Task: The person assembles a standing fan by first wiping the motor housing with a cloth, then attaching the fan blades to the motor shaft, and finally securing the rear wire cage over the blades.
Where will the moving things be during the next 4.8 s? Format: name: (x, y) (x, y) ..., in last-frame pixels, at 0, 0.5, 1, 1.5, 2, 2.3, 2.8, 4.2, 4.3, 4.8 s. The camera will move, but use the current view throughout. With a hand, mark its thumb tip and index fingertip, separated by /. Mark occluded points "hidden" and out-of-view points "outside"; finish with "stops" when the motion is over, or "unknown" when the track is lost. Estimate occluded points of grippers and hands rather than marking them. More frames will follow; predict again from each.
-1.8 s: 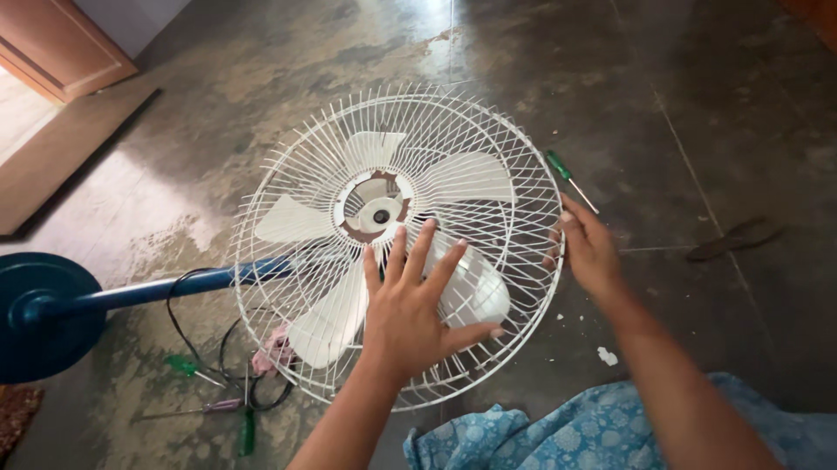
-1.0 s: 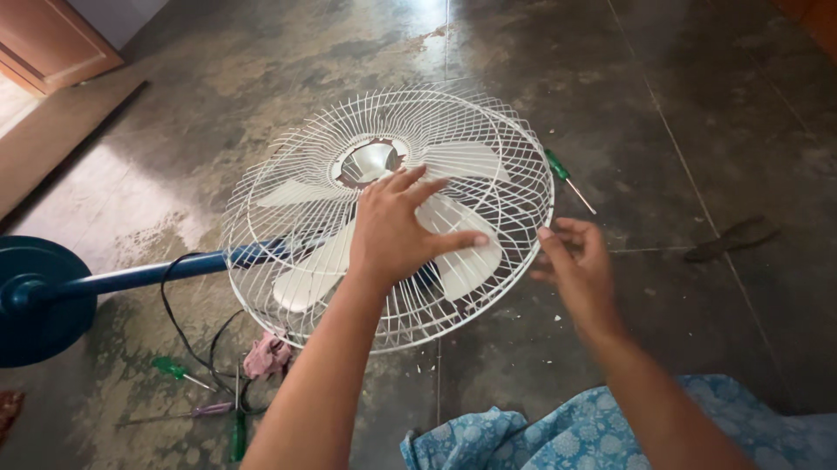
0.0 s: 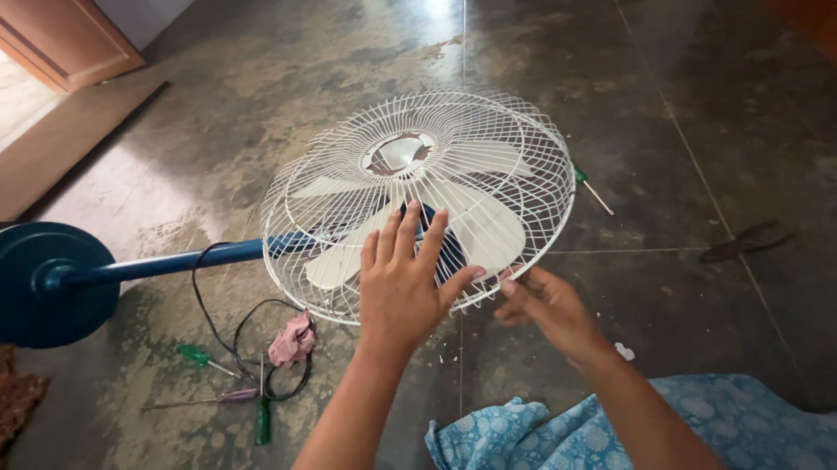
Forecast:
white wire front fan grille: (416, 206) (420, 206) (420, 203) (406, 205) (384, 208) (376, 216) (383, 213) (391, 219) (390, 220) (382, 221)
blue pedestal fan with white blades: (327, 238) (332, 239) (328, 236) (310, 240) (281, 237) (279, 242) (287, 240) (291, 242) (287, 243) (281, 245)
left hand: (480, 271)/(439, 211) (480, 270)/(438, 211) (479, 274)/(437, 213) (467, 270)/(433, 220) (259, 274)/(259, 264) (272, 263)/(259, 254) (290, 284)/(274, 256) (280, 282)/(281, 263) (282, 283)/(280, 262) (289, 284)/(278, 261)
right hand: (507, 283)/(497, 275) (505, 283)/(500, 279) (502, 286)/(497, 276) (510, 249)/(516, 239) (352, 272)/(361, 205) (370, 274)/(354, 208) (377, 254)/(356, 201) (395, 248)/(360, 211) stops

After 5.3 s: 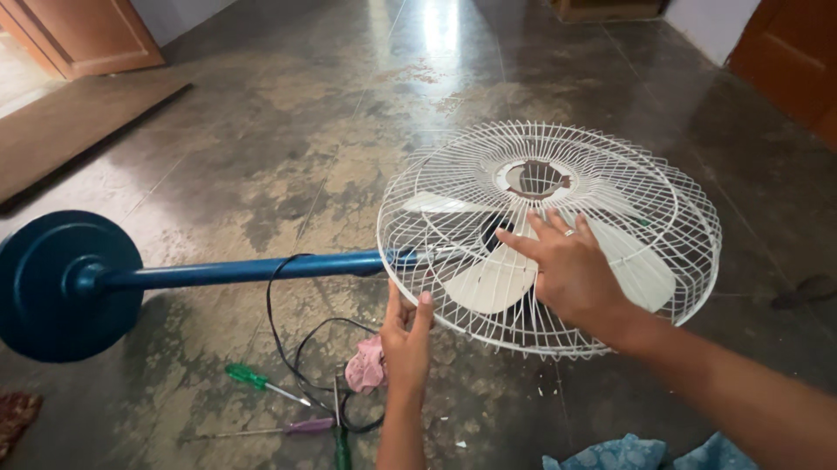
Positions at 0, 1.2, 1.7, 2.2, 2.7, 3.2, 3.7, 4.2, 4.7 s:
dark green-handled screwdriver: (340, 428) (340, 428) (340, 428) (340, 428) (340, 428) (340, 428) (340, 428) (340, 428) (354, 387)
left hand: (427, 296)/(398, 270) (473, 314)/(414, 269) (477, 319)/(410, 279) (472, 315)/(391, 279) (473, 310)/(393, 277) (468, 317)/(387, 279) (492, 323)/(421, 281) (347, 314)/(337, 295) (323, 382)/(320, 383)
right hand: (549, 269)/(501, 228) (542, 274)/(495, 234) (551, 294)/(533, 237) (540, 287)/(545, 216) (624, 332)/(596, 245) (644, 334)/(629, 237) (704, 264)/(697, 236) (570, 293)/(559, 272) (386, 384)/(370, 364)

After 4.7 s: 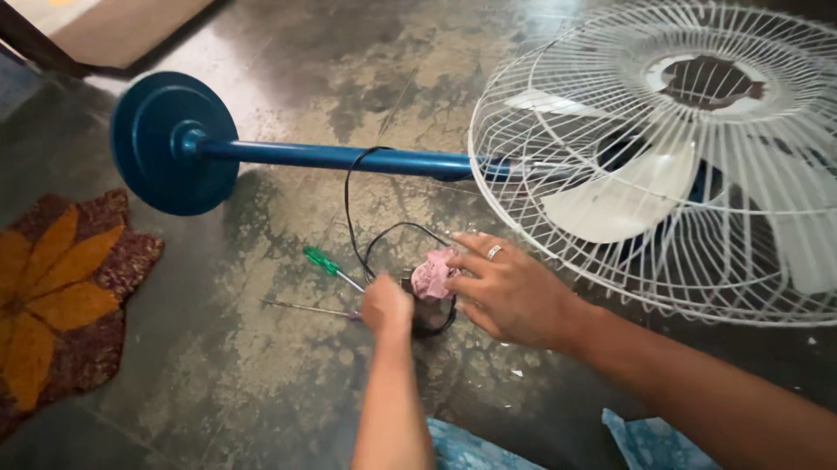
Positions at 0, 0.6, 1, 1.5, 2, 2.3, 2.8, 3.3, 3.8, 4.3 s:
white wire front fan grille: (680, 159) (680, 159) (680, 159) (691, 171) (691, 168) (685, 170) (669, 171) (697, 173) (688, 175) (683, 177)
dark green-handled screwdriver: (430, 297) (488, 215) outside outside outside outside outside outside outside outside
left hand: (394, 288)/(391, 287) (455, 185)/(454, 179) outside outside outside outside outside/(834, 157) outside (814, 361)/outside (803, 364)/outside
right hand: (465, 309)/(452, 284) (557, 256)/(547, 188) outside outside outside outside outside outside outside outside

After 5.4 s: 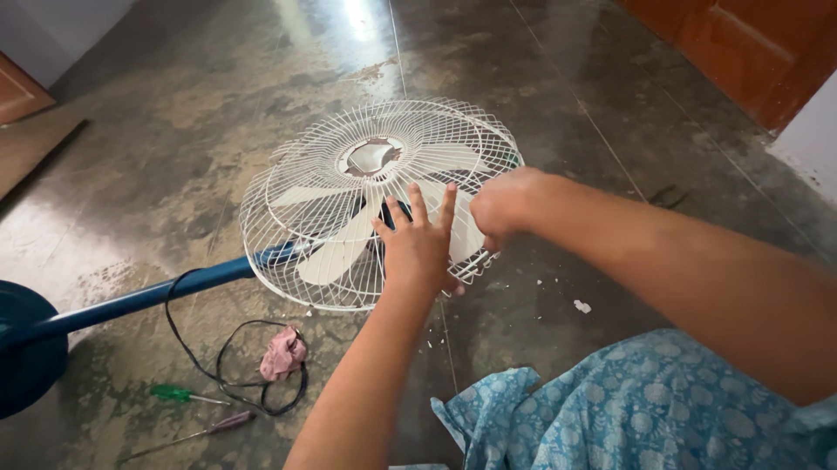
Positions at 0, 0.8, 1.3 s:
dark green-handled screwdriver: hidden (521, 225) (524, 266)
left hand: (458, 297)/(449, 182) (457, 293)/(451, 191) (452, 270)/(456, 182)
right hand: (498, 250)/(499, 234) (507, 232)/(527, 218) (524, 270)/(541, 269)

